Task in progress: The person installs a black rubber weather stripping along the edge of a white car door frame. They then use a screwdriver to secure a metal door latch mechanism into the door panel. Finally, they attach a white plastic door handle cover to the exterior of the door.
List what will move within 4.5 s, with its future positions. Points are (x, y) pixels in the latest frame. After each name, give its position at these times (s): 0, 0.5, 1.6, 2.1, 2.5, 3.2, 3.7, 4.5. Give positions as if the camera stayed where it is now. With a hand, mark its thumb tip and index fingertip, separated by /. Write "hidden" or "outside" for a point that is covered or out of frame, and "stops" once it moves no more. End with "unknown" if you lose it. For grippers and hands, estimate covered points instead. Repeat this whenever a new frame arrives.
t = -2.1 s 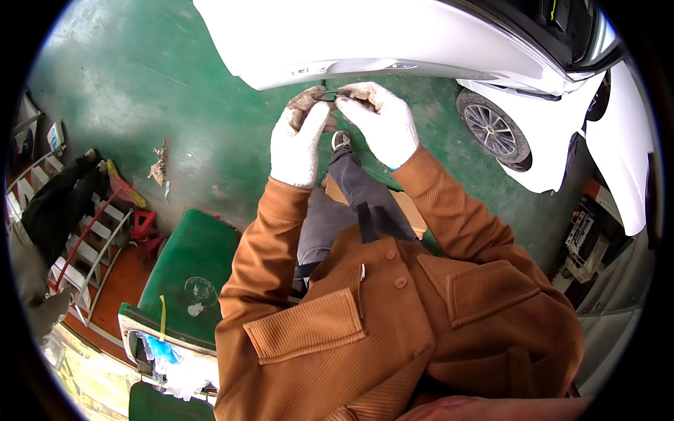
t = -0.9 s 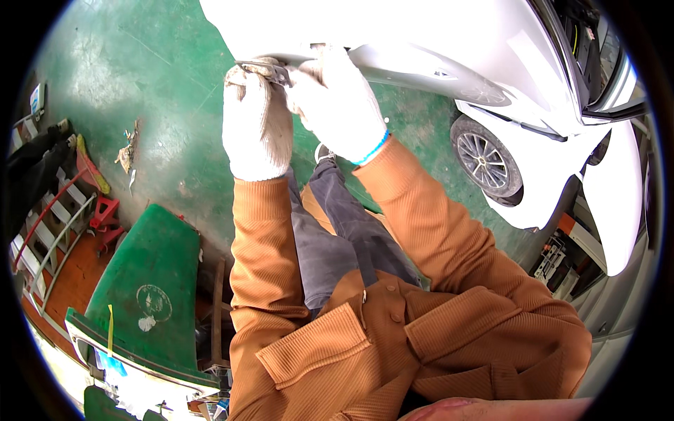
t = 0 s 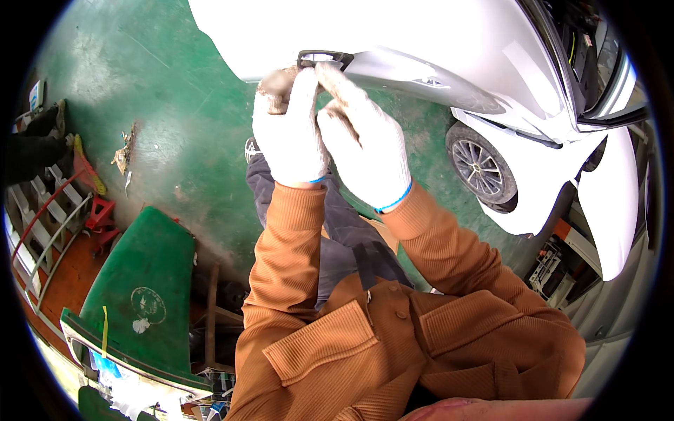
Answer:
black rubber handle gasket: (324, 59) (322, 52) (321, 50) (321, 54) (320, 53) (330, 46) stops
left hand: (306, 76)/(301, 72) (297, 69)/(293, 65) (287, 60)/(281, 59) (292, 65)/(285, 60) (289, 65)/(285, 60) (296, 56)/(296, 56) (298, 50)/(293, 58) (286, 58)/(293, 57)
right hand: (328, 119)/(328, 74) (307, 101)/(312, 55) (288, 93)/(292, 51) (292, 98)/(304, 59) (289, 102)/(302, 61) (300, 92)/(310, 60) stops

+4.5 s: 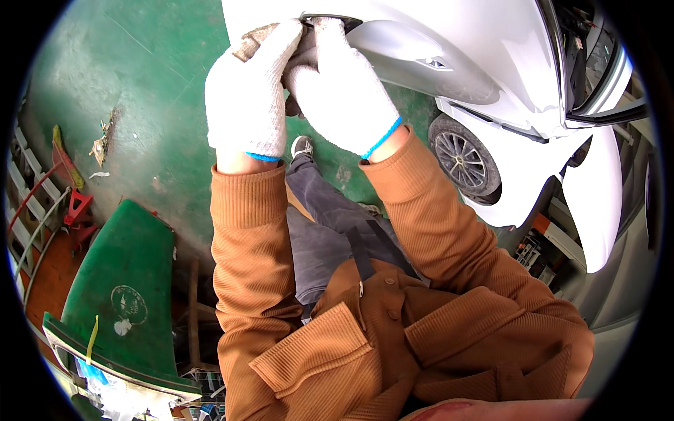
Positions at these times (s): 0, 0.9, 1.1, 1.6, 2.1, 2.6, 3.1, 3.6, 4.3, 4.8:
black rubber handle gasket: (332, 20) (333, 18) (321, 21) (297, 40) (299, 39) (301, 38) (304, 37) (301, 31) (270, 15) (280, 9)
left hand: (288, 26)/(294, 28) (293, 25)/(292, 23) (289, 26)/(269, 30) (267, 40)/outside (267, 46)/outside (259, 43)/outside (276, 38)/outside (272, 27)/outside (236, 10)/outside (246, 6)/outside
right hand: (293, 67)/(307, 35) (293, 63)/(308, 34) (288, 67)/(305, 33) (269, 85)/(281, 48) (260, 92)/(277, 47) (255, 92)/(277, 46) (269, 84)/(284, 46) (266, 81)/(284, 45) (261, 48)/(278, 33) (268, 46)/(270, 38)

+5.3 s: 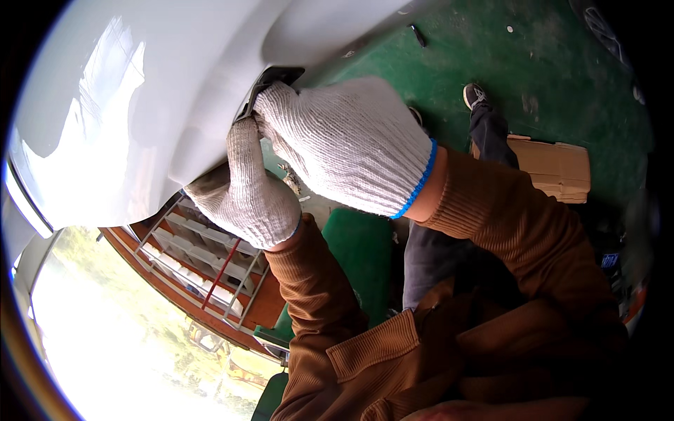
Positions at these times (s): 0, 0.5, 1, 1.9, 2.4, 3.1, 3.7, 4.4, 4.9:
black rubber handle gasket: (265, 84) (278, 83) (290, 78) (304, 67) (306, 64) (308, 63) (307, 59) (309, 60) (312, 72)
left hand: (235, 121)/(199, 113) (257, 112)/(201, 116) (260, 107)/(205, 115) (282, 102)/(215, 114) (283, 100)/(211, 115) (285, 98)/(211, 118) (297, 93)/(243, 121) (286, 97)/(230, 124) (283, 104)/(223, 128)
right hand: (278, 132)/(280, 105) (286, 135)/(288, 109) (308, 89)/(314, 46) (329, 76)/(339, 44) (330, 72)/(344, 33) (341, 60)/(349, 31) (328, 60)/(347, 28) (305, 86)/(342, 49) (309, 88)/(339, 53)

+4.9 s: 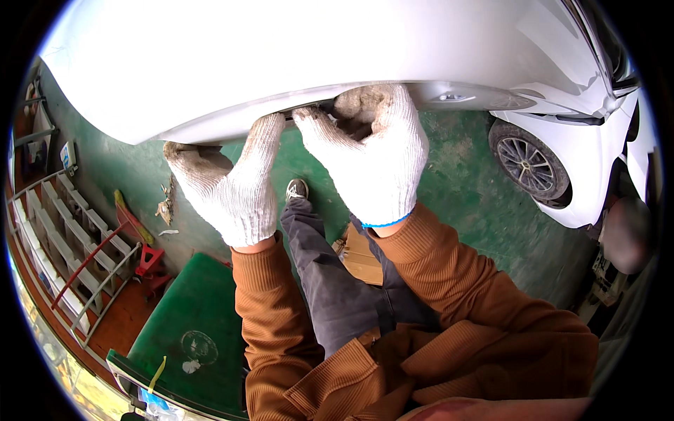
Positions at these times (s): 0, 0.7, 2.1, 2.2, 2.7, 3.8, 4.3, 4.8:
black rubber handle gasket: (311, 108) (333, 86) hidden hidden hidden (331, 104) (319, 104) (353, 105)
left hand: (267, 120)/(195, 107) (256, 130)/(180, 110) (267, 131)/(176, 117) (265, 127)/(179, 114) (279, 135)/(175, 115) (218, 120)/(175, 103) (223, 125)/(177, 109) (228, 120)/(181, 111)
right hand: (302, 119)/(340, 107) (311, 126)/(332, 107) (310, 149)/(319, 123) (312, 146)/(323, 123) (299, 138)/(337, 107) (263, 176)/(270, 123) (270, 177)/(278, 123) (270, 163)/(269, 116)

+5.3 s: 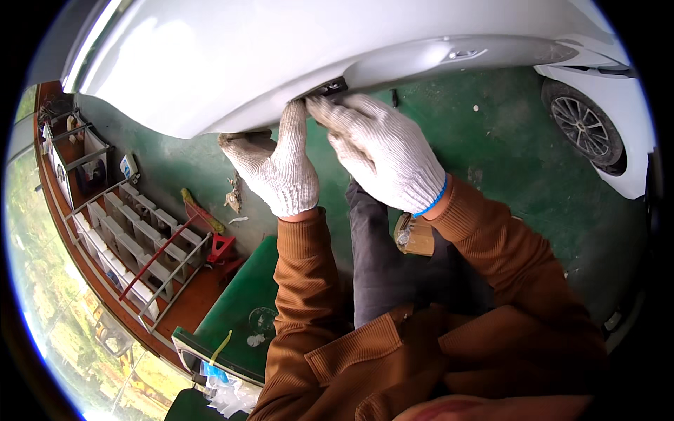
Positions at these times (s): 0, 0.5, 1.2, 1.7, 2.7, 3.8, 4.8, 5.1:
white plastic door handle: hidden hidden hidden hidden (409, 139) (389, 81) (411, 75) (412, 72)
white car door: (454, 26) (454, 26) (454, 26) (454, 26) (454, 26) (454, 26) (467, 20) (464, 11)
left hand: (292, 105)/(248, 101) (320, 99)/(261, 100) (253, 108)/(218, 115) (359, 210)/(321, 219) (342, 145)/(335, 134) (349, 99)/(346, 92) (395, 76)/(339, 81) (327, 85)/(362, 69)
right hand: (338, 139)/(324, 108) (482, 235)/(480, 227) (589, 149)/(586, 145) unknown

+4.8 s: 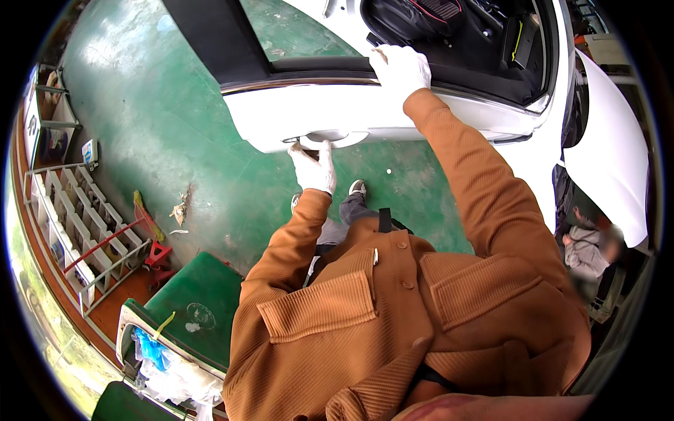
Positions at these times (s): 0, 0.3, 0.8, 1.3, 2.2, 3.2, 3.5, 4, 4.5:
white car door: (384, 111) (383, 105) (385, 103) (377, 102) (349, 114) stops
left hand: (327, 142)/(299, 139) (293, 140)/(311, 135) (305, 145)/(314, 139) (304, 142)/(317, 138) (296, 141)/(254, 137) (285, 144)/(257, 141) stops
right hand: (373, 55)/(379, 52) (381, 51)/(383, 52) (386, 51)/(387, 51) (390, 50)/(388, 45) (315, 152)/(311, 144) stops

